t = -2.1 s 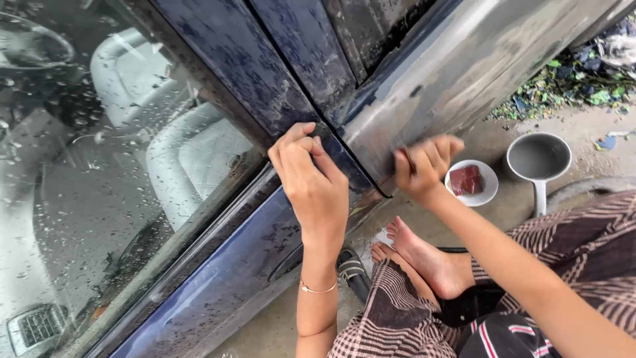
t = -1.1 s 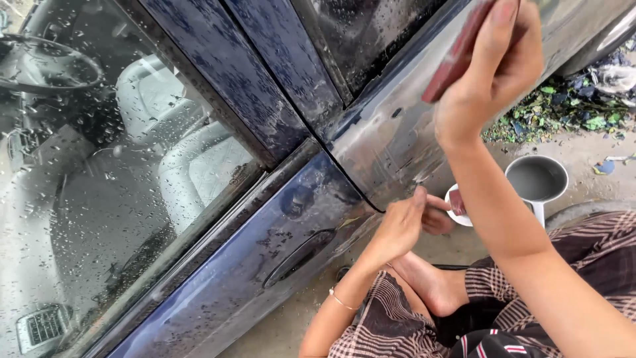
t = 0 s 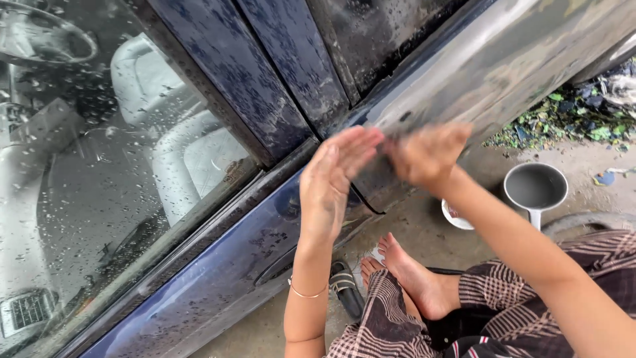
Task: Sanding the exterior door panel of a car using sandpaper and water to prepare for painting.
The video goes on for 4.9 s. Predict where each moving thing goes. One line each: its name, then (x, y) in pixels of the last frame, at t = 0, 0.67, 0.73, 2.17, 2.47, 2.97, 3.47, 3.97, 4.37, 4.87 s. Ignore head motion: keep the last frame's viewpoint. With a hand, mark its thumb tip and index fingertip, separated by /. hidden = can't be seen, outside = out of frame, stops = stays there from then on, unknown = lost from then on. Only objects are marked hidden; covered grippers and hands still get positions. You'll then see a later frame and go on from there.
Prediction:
red sandpaper block: (391, 145) (375, 120) (407, 91) hidden (465, 78) (360, 146) (443, 56) (364, 158) (383, 145) (429, 78)
left hand: (331, 146)/(362, 125) (306, 146)/(334, 135) (312, 143)/(338, 132) (337, 118)/(328, 108) (322, 119)/(314, 111) (312, 117)/(308, 105) (314, 126)/(306, 110) (315, 126)/(308, 111) (315, 131)/(308, 114) (318, 131)/(310, 117)
right hand: (395, 143)/(407, 149) (379, 112)/(401, 129) (382, 99)/(405, 119) outside (470, 65)/(464, 78) (368, 124)/(384, 137) (429, 57)/(434, 83) (372, 141)/(387, 146) (386, 130)/(404, 134) (419, 82)/(424, 100)

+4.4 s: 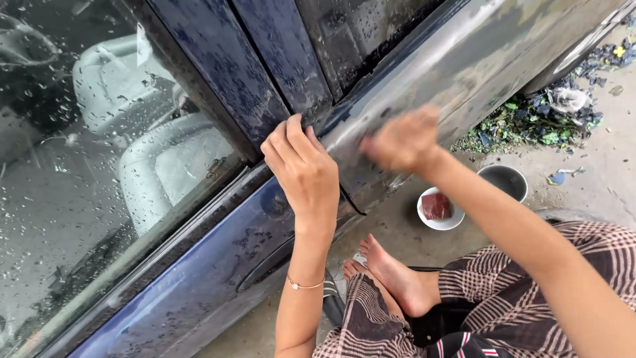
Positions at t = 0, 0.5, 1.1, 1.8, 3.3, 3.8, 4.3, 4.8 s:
red sandpaper block: (367, 145) (406, 82) (366, 187) (370, 174) (378, 162) (383, 162) (380, 170) (378, 172)
left hand: (305, 128)/(298, 113) (308, 129)/(301, 114) (320, 126)/(310, 125) (323, 127)/(315, 132) (323, 134)/(316, 126) (323, 136)/(316, 126) (315, 134)/(311, 123) (311, 144)/(309, 127)
right hand: (370, 131)/(386, 135) (398, 86)/(403, 102) (363, 187)/(374, 183) (373, 163)/(380, 165) (378, 158)/(379, 158) (381, 156)/(382, 159) (378, 164)/(380, 168) (372, 168)/(376, 170)

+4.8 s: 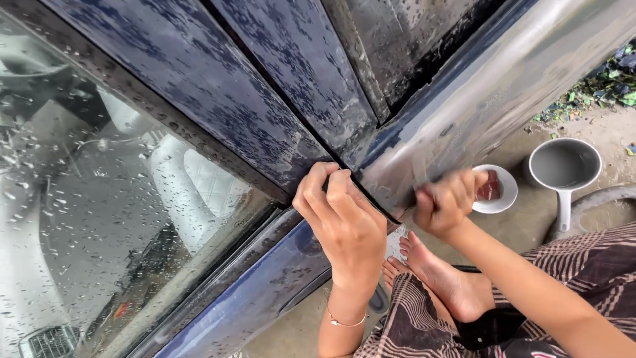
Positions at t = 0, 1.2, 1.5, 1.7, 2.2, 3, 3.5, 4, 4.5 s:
red sandpaper block: (426, 193) (406, 204) (414, 214) (412, 212) (415, 214) (374, 176) (373, 177) (379, 170) (380, 164)
left hand: (348, 182)/(347, 170) (339, 192)/(329, 168) (338, 200)/(331, 172) (336, 197)/(332, 172) (333, 194)/(331, 172) (337, 193)/(333, 173) (321, 207)/(327, 169) stops
right hand: (419, 188)/(424, 190) (402, 194)/(406, 199) (409, 203)/(413, 206) (404, 201)/(411, 207) (408, 203)/(413, 210) (373, 175)/(384, 182) (370, 187)/(385, 184) (374, 179)/(389, 177) (372, 167)/(386, 171)

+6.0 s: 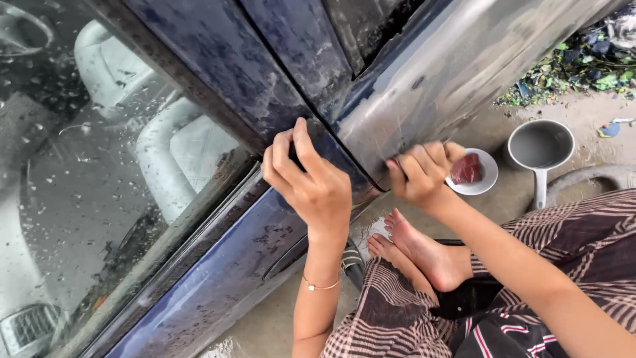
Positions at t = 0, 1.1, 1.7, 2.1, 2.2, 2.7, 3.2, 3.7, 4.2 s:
red sandpaper block: (396, 163) (357, 160) (409, 132) (398, 164) (409, 148) (393, 158) (430, 120) (438, 120) (432, 130)
right hand: (385, 157)/(400, 165) (354, 161)/(368, 164) (399, 132)/(409, 138) (398, 149)/(412, 160) (410, 132)/(423, 149) (399, 138)/(411, 158) (416, 120)/(426, 147) (422, 120)/(432, 146) (430, 120)/(438, 149)

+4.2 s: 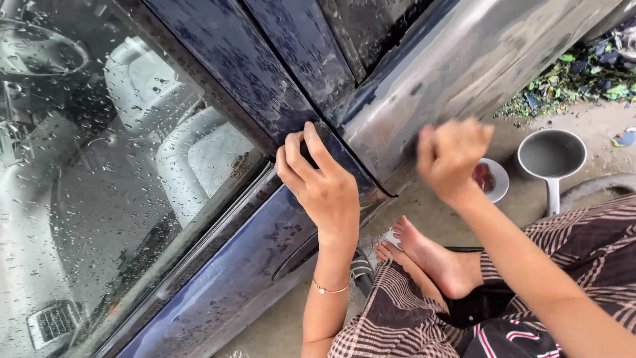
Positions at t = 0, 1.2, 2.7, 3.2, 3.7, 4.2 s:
red sandpaper block: (427, 134) (415, 150) hidden outside outside outside
grey-green cloth: hidden hidden hidden outside (552, 190) (528, 203)
right hand: (425, 125)/(434, 152) (408, 140)/(423, 166) unknown

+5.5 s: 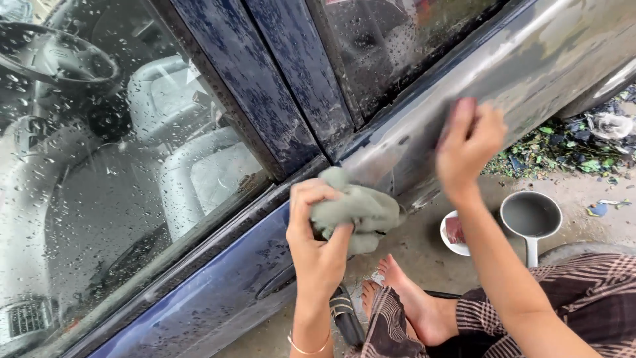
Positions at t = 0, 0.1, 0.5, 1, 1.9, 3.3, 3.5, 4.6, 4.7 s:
red sandpaper block: (455, 119) (397, 162) (416, 142) (369, 195) (421, 116) (396, 185) (384, 194) (398, 176) (380, 197)
grey-green cloth: (354, 211) (348, 211) (286, 266) (306, 178) (317, 175) (309, 176) stops
left hand: (346, 224)/(338, 199) (333, 221)/(341, 191) (287, 266)/(280, 245) (334, 170)/(309, 148) (335, 163)/(313, 156) (316, 163)/(293, 161) stops
right hand: (466, 103)/(462, 128) (398, 154)/(404, 171) (413, 134)/(418, 154) (369, 180)/(375, 199) (422, 105)/(425, 135) (396, 174)/(406, 191) (382, 184)/(396, 198) (393, 168)/(402, 191) (372, 193)/(389, 209)

